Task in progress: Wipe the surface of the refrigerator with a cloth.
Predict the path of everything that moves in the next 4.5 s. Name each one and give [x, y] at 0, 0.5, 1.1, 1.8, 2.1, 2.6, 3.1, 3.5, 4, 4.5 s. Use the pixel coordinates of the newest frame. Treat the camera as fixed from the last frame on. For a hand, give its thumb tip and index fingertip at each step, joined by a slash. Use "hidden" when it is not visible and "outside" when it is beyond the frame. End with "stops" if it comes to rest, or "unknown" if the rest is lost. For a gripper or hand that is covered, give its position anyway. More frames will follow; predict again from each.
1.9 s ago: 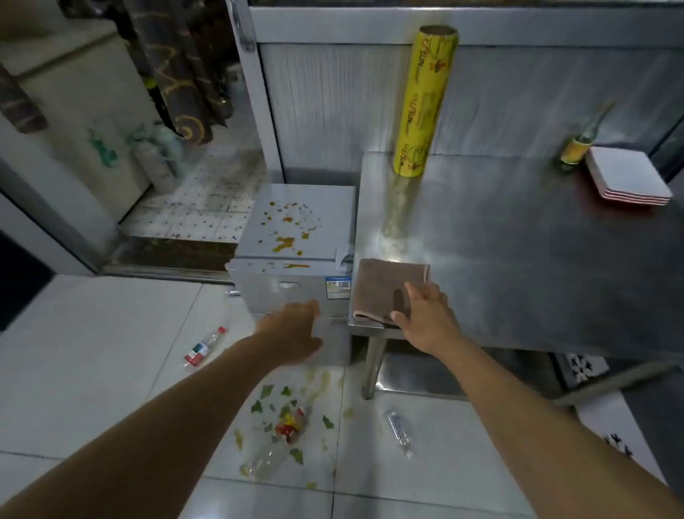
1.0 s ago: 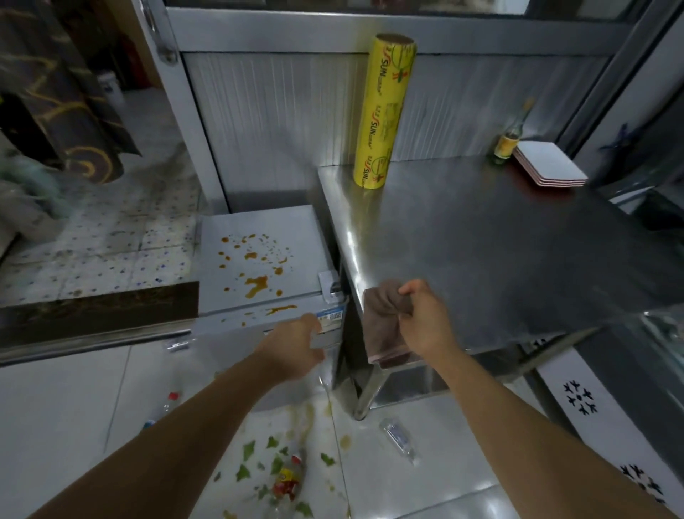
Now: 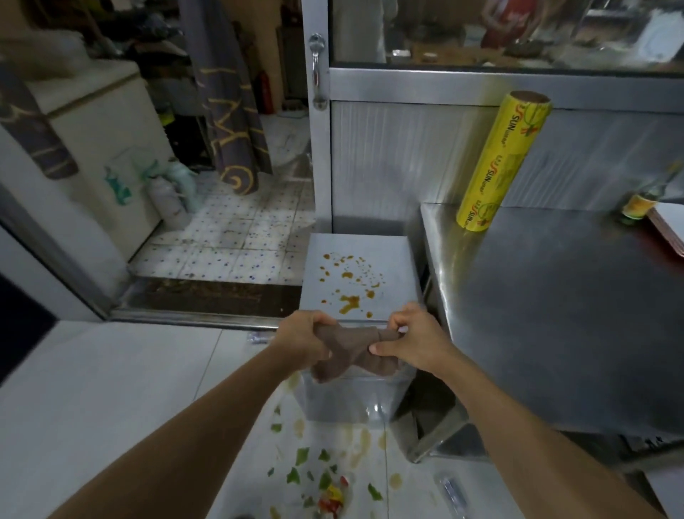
brown cloth: [354, 349] [319, 317] [315, 306] [357, 314] [317, 323] [307, 317] [359, 324] [357, 318] [404, 308] [412, 295]
left hand: [327, 355]/[339, 328] [304, 304]/[298, 304] [293, 300]/[296, 289] [302, 316]/[302, 300] [290, 322]/[300, 306] [278, 321]/[285, 304] [299, 316]/[297, 299] [321, 318]/[320, 299] [326, 319]/[328, 298] [334, 311]/[325, 299]
right hand: [371, 351]/[392, 341] [340, 318]/[344, 306] [320, 323]/[325, 295] [337, 314]/[352, 293] [306, 333]/[300, 311] [294, 328]/[294, 304] [352, 334]/[358, 314] [350, 331]/[351, 307] [404, 330]/[407, 302] [395, 297]/[411, 282]

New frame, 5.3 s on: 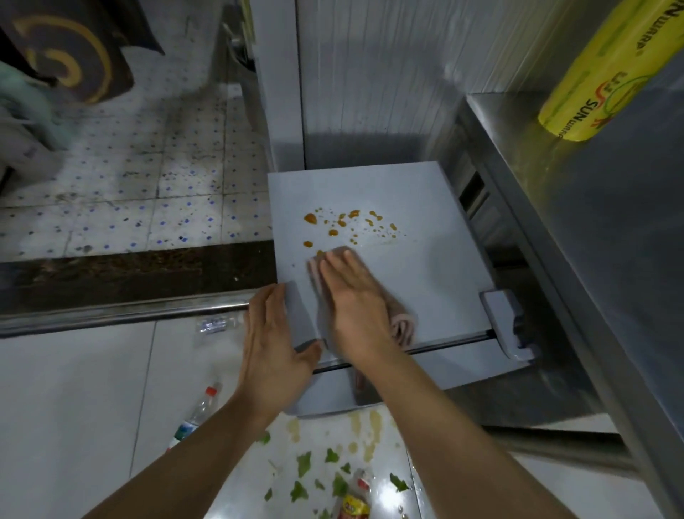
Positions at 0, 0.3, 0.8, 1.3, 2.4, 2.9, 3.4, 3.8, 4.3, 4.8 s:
brown cloth: [358, 305] [429, 279] [306, 334] [283, 263] [442, 225] [388, 202] [329, 185] [382, 195] [271, 194] [280, 287]
left hand: [319, 343]/[286, 285] [310, 338]/[279, 277] [254, 324]/[239, 271] [273, 287]/[258, 242] [314, 240]/[282, 215] [314, 240]/[281, 215] [317, 243]/[276, 208] [292, 265]/[278, 231] [286, 281]/[274, 249] [243, 312]/[239, 284]
right hand: [331, 288]/[324, 249] [426, 288]/[433, 239] [301, 349]/[299, 311] [282, 283]/[276, 238] [440, 228]/[458, 196] [390, 203]/[389, 176] [328, 183]/[332, 155] [382, 193]/[396, 168] [264, 196]/[265, 161] [274, 323]/[278, 271]

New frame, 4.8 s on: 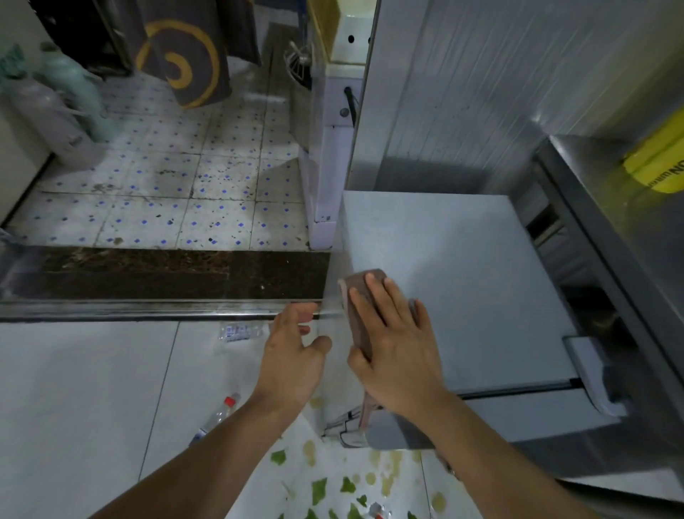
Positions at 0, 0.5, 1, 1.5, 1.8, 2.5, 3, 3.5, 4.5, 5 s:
brown cloth: [361, 310] [369, 339] [550, 369] [554, 367] [574, 348] [501, 288] [436, 342] [482, 416] [418, 432] [371, 426]
left hand: [323, 333]/[321, 303] [334, 345]/[329, 318] [385, 362]/[367, 332] [412, 350]/[406, 309] [436, 343]/[424, 314] [428, 335]/[417, 304] [367, 370]/[370, 318] [380, 418]/[396, 386] [385, 464]/[383, 428] [332, 461]/[337, 455]
right hand: [356, 348]/[357, 293] [350, 388]/[357, 315] [549, 381]/[545, 331] [555, 408]/[571, 363] [547, 362]/[561, 320] [508, 297]/[496, 253] [429, 379]/[415, 326] [466, 464]/[471, 388] [420, 452]/[425, 416] [359, 437]/[352, 434]

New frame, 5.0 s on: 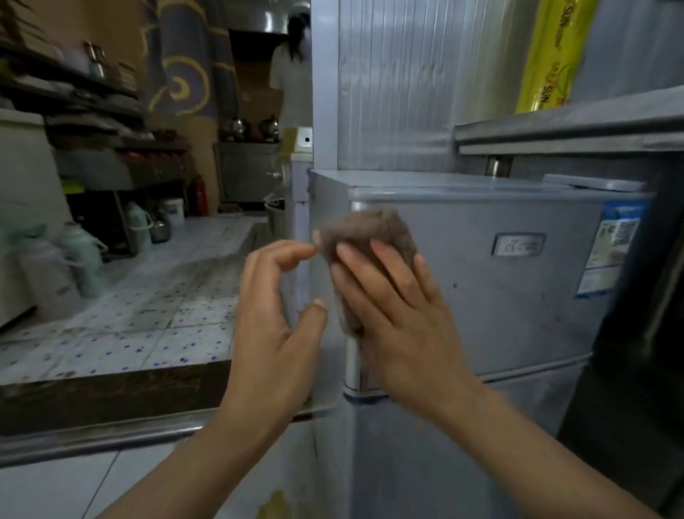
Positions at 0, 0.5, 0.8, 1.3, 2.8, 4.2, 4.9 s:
brown cloth: [366, 251] [392, 242] [397, 256] [610, 250] [515, 323] [578, 353] [516, 383]
left hand: [321, 301]/[322, 247] [349, 261]/[348, 223] [356, 269]/[347, 217] [366, 268]/[342, 220] [355, 302]/[345, 256] [354, 349]/[346, 304] [346, 377]/[345, 341]
right hand: [361, 312]/[342, 257] [382, 292]/[374, 225] [378, 312]/[384, 245] [584, 273]/[652, 210] [486, 360]/[524, 305] [559, 368]/[606, 334] [501, 389]/[530, 360]

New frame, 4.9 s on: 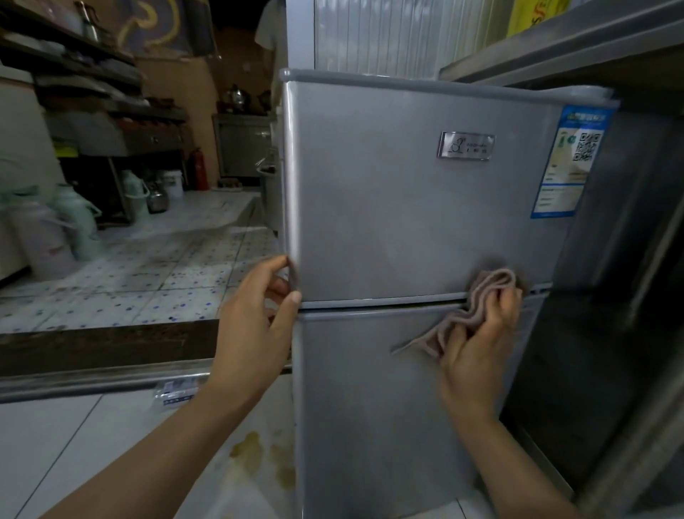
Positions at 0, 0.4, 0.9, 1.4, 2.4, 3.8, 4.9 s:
brown cloth: [472, 310] [411, 331] [427, 321] [452, 319] [324, 352] [505, 365] [387, 411]
left hand: [293, 290]/[294, 255] [294, 292]/[296, 254] [292, 295]/[294, 252] [284, 296]/[294, 261] [267, 322]/[285, 292] [314, 351]/[303, 338] [302, 391]/[303, 372]
right hand: [457, 316]/[487, 287] [406, 326]/[415, 309] [426, 323]/[437, 306] [455, 318]/[462, 305] [307, 375]/[319, 339] [493, 366]/[538, 348] [370, 435]/[377, 397]

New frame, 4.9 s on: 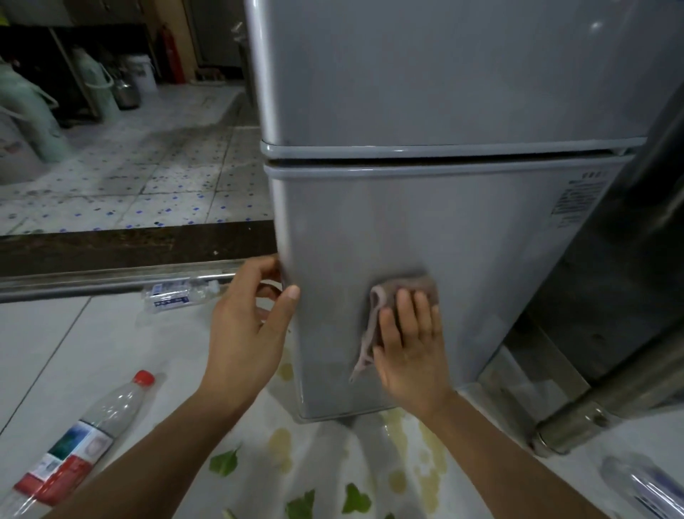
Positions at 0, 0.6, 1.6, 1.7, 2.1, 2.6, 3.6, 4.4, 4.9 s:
brown cloth: [395, 308] [347, 315] [333, 319] [349, 291] [367, 359] [404, 272] [465, 344] [528, 292] [444, 362]
left hand: [293, 283]/[293, 260] [261, 310]/[266, 275] [247, 337]/[251, 312] [260, 335]/[265, 310] [305, 337]/[288, 315] [302, 323]/[287, 308] [307, 342]/[291, 335] [307, 344]/[291, 336] [299, 362]/[291, 361]
right hand: [374, 333]/[385, 292] [327, 331]/[306, 301] [337, 315]/[296, 306] [360, 281]/[323, 265] [378, 361]/[348, 349] [394, 286]/[410, 283] [450, 357]/[445, 356] [522, 312]/[532, 292] [437, 381]/[449, 359]

